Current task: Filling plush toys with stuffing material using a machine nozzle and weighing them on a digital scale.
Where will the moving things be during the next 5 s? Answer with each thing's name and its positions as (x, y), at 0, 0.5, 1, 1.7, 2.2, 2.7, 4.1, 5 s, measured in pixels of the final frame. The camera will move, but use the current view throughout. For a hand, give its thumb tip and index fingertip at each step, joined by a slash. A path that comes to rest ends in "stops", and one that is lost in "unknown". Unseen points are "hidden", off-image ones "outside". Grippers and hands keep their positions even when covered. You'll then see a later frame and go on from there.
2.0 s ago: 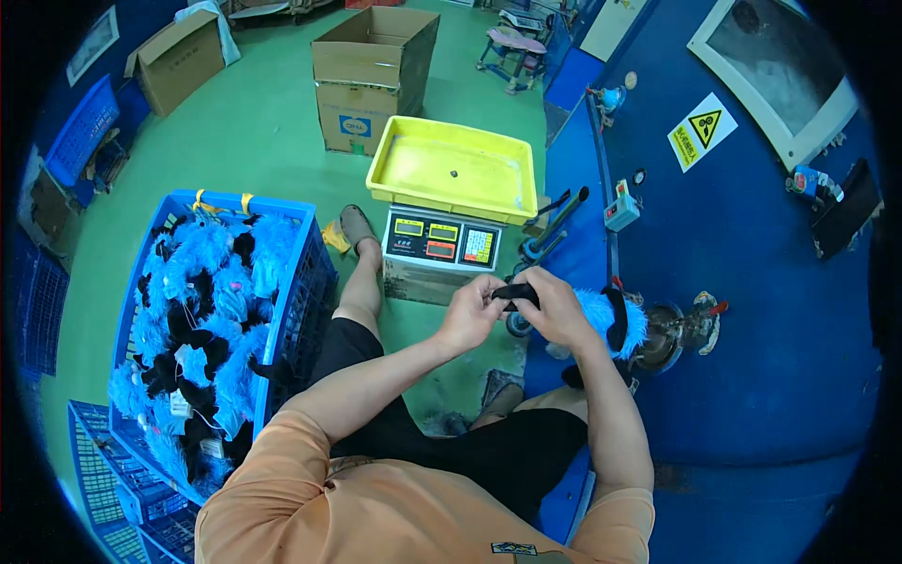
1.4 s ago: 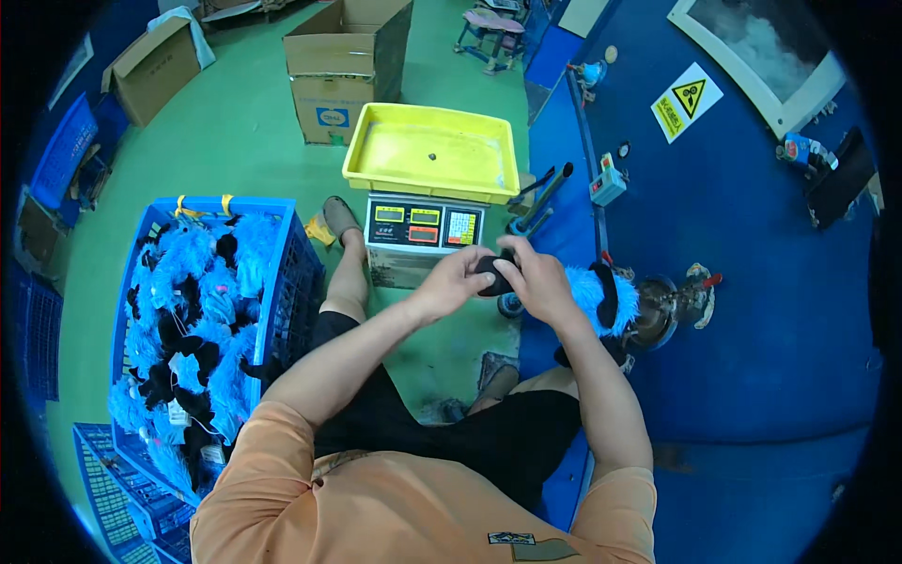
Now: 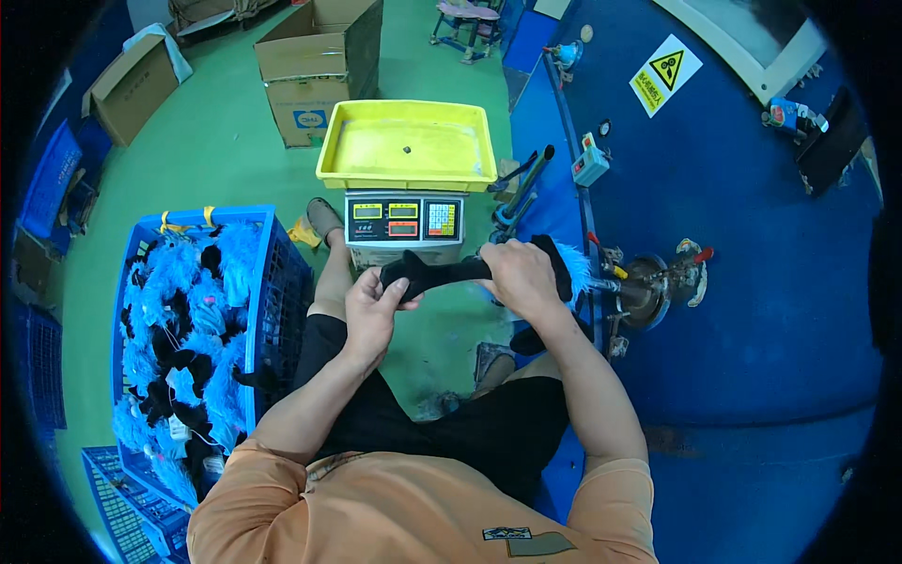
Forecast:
blue furry plush toy with black limbs: (555, 271) (496, 277) (517, 290) (574, 283) (549, 292) (497, 289) (527, 268) (515, 283)
left hand: (401, 286)/(401, 278) (401, 264)/(439, 268) (474, 296)/(482, 283) (498, 267)/(501, 265) (460, 262)/(466, 264) (401, 278)/(405, 262) (487, 251)/(485, 241) (475, 296)/(475, 276)
right hand: (487, 278)/(496, 263) (488, 313)/(474, 290) (509, 268)/(510, 244) (553, 287)/(554, 260) (518, 281)/(529, 263) (457, 263)/(483, 258) (531, 272)/(536, 252) (510, 271)/(522, 258)

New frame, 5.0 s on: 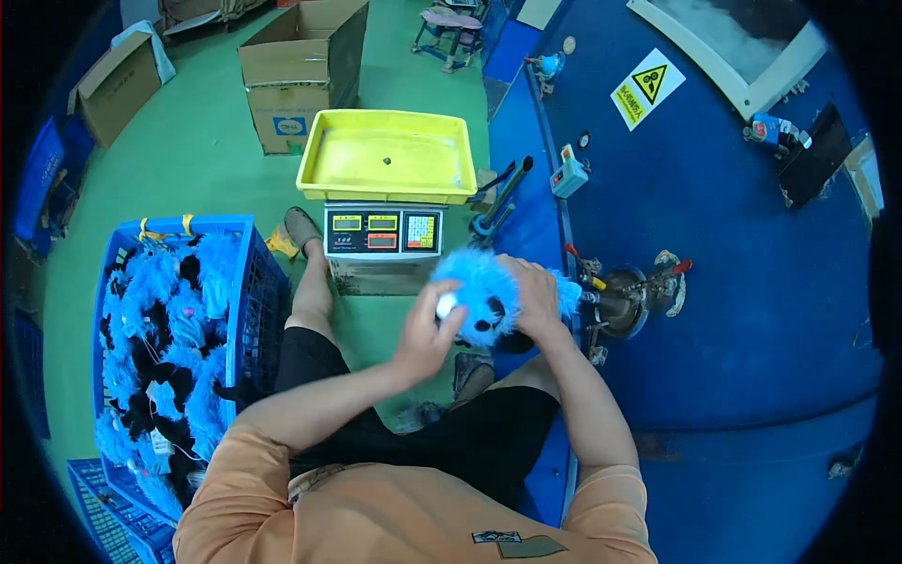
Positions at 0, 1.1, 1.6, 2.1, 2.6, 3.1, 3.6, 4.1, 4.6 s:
blue furry plush toy with black limbs: (496, 296) (505, 286) (516, 293) (515, 289) (462, 288) (523, 288) (475, 279) (445, 272) (470, 267)
left hand: (457, 309)/(457, 289) (464, 298)/(456, 258) (473, 304)/(463, 279) (470, 293)/(465, 269) (411, 297)/(407, 283) (480, 298)/(467, 276) (458, 310)/(449, 292) (448, 303)/(440, 289) (471, 294)/(466, 279)
right hand: (491, 284)/(503, 271) (523, 255)/(530, 269) (545, 260)/(554, 274) (543, 257)/(551, 272) (479, 250)/(490, 263) (552, 260)/(557, 275) (495, 246)/(506, 258) (467, 242)/(479, 254) (504, 253)/(516, 261)

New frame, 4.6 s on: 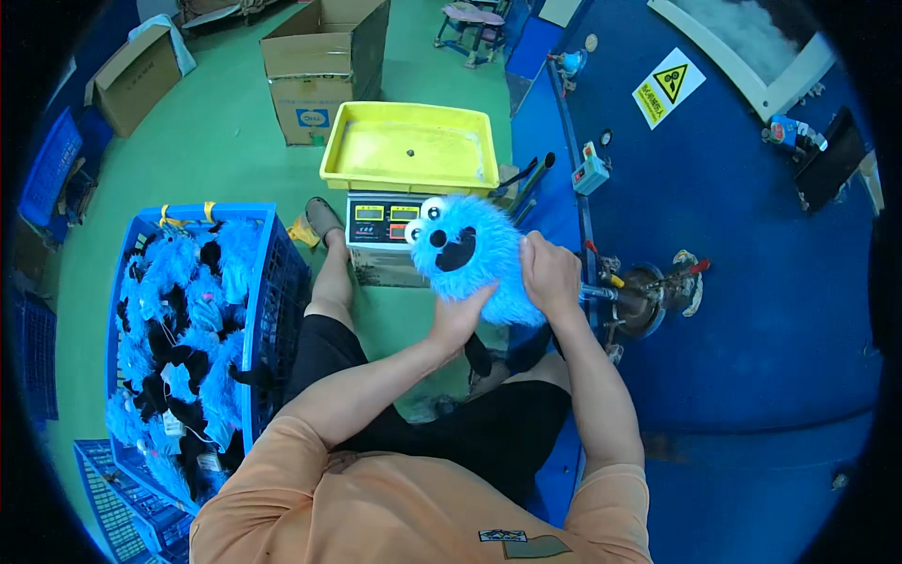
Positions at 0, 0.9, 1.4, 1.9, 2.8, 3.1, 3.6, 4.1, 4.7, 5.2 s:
blue furry plush toy with black limbs: (486, 261) (469, 264) (460, 258) (445, 252) (381, 99) (387, 155) (387, 155) (387, 155) (373, 132) (293, 289)
left hand: (487, 288)/(482, 273) (482, 290)/(473, 277) (470, 286)/(465, 282) (454, 276)/(450, 273) (386, 110)/(392, 124) (374, 206)/(387, 216) (395, 312)/(400, 321) (348, 186)/(356, 196) (373, 150)/(385, 164) (291, 341)/(301, 351)
right hand: (520, 247)/(532, 256) (527, 246)/(535, 258) (522, 245)/(527, 253) (510, 240)/(514, 247) (548, 201)/(552, 202) (580, 181)/(589, 170) (587, 179)/(599, 161) (523, 215)/(523, 213) (515, 239)/(521, 242) (379, 303)/(375, 292)

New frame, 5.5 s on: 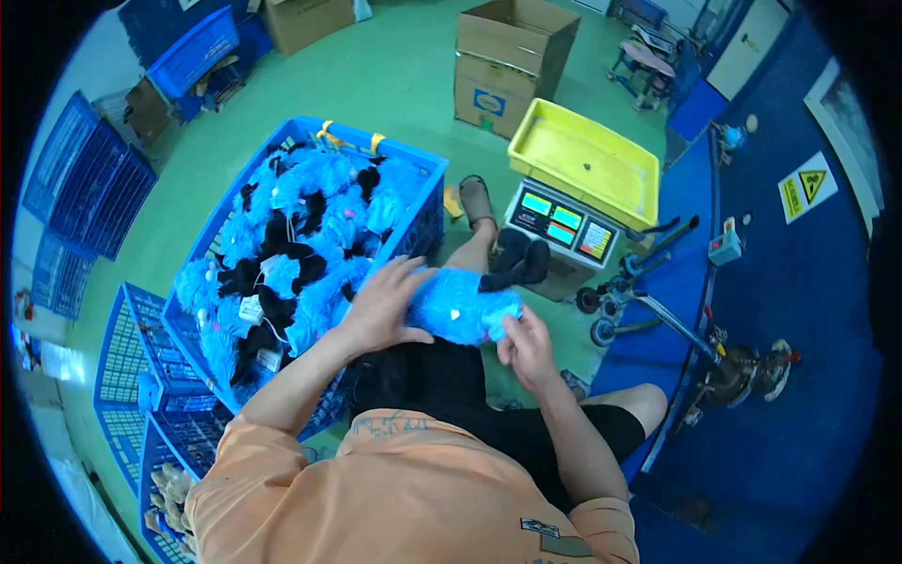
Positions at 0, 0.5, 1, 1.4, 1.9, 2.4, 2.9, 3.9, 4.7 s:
blue furry plush toy with black limbs: (444, 300) (440, 304) (439, 309) (447, 305) (450, 299) (448, 301) (437, 306) (262, 228) (133, 382)
wad of white stuffing: hidden hidden hidden hidden hidden hidden hidden (568, 306) (669, 390)
left hand: (428, 324)/(427, 289) (445, 317)/(461, 287) (452, 324)/(467, 295) (460, 334)/(473, 303) (469, 328)/(475, 304) (469, 325)/(473, 310) (452, 319)/(458, 305) (253, 243)/(231, 212) (505, 266)/(511, 251)
right hand: (503, 324)/(496, 316) (480, 323)/(476, 323) (473, 338)/(466, 341) (490, 337)/(488, 327) (495, 335)/(493, 332) (489, 336)/(482, 333) (477, 340)/(472, 336) (572, 301)/(568, 288) (679, 384)/(670, 379)

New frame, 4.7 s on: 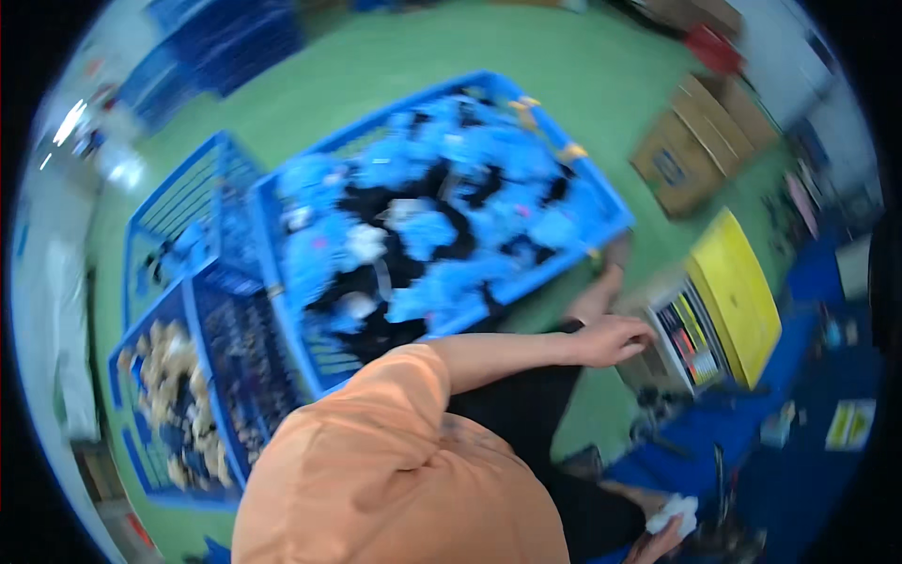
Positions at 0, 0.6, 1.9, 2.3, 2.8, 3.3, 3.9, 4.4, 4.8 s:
blue furry plush toy with black limbs: hidden hidden (676, 388) (679, 383) (718, 458) (703, 454) (720, 499) (710, 479) (716, 490)
left hand: (636, 350)/(647, 339) (629, 298)/(635, 284) (674, 333)/(678, 357) (673, 337)/(666, 349) (696, 427)/(700, 432) (677, 374)/(677, 374) (696, 427)/(701, 419) (687, 421)/(689, 417) (695, 433)/(696, 430)
right hand: (684, 513)/(680, 506) outside (666, 431)/(668, 421) (665, 436)/(683, 407) (711, 521)/(729, 516) (708, 440)/(720, 435) (706, 480)/(718, 476) (701, 447)/(709, 445) (706, 467)/(713, 465)

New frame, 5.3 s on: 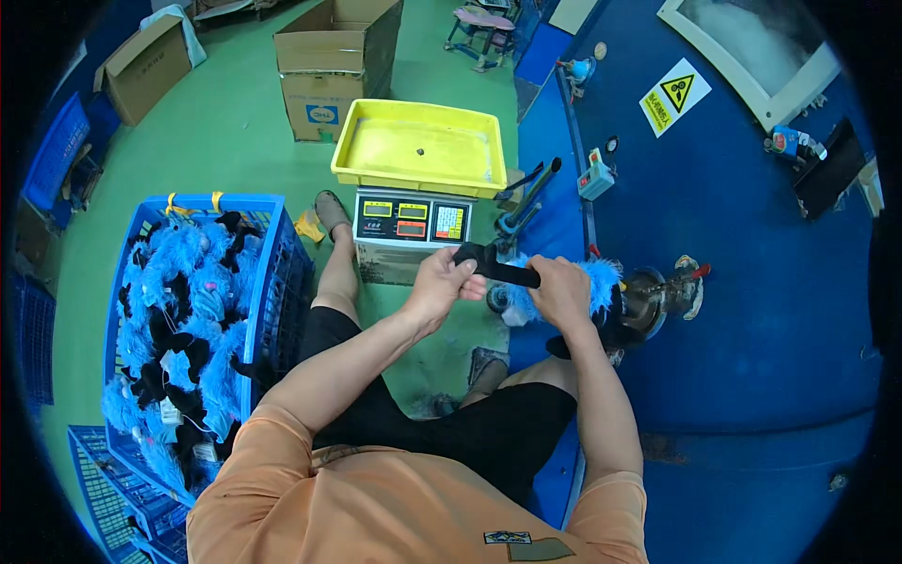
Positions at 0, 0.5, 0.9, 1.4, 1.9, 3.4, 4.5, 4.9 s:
blue furry plush toy with black limbs: (561, 289) (563, 288) (571, 286) (581, 289) (562, 288) (525, 296) (557, 300) (524, 297)
left hand: (474, 270)/(475, 263) (477, 265)/(480, 259) (495, 294)/(493, 290) (487, 271)/(489, 263) (465, 265)/(470, 264) (486, 320)/(482, 299) (483, 265)/(482, 270) (428, 259)/(433, 258)
right hand: (536, 281)/(539, 274) (536, 283)/(537, 272) (548, 284)/(551, 274) (552, 290)/(556, 280) (532, 284)/(534, 272) (497, 268)/(513, 247) (526, 285)/(543, 277) (484, 279)/(508, 271)

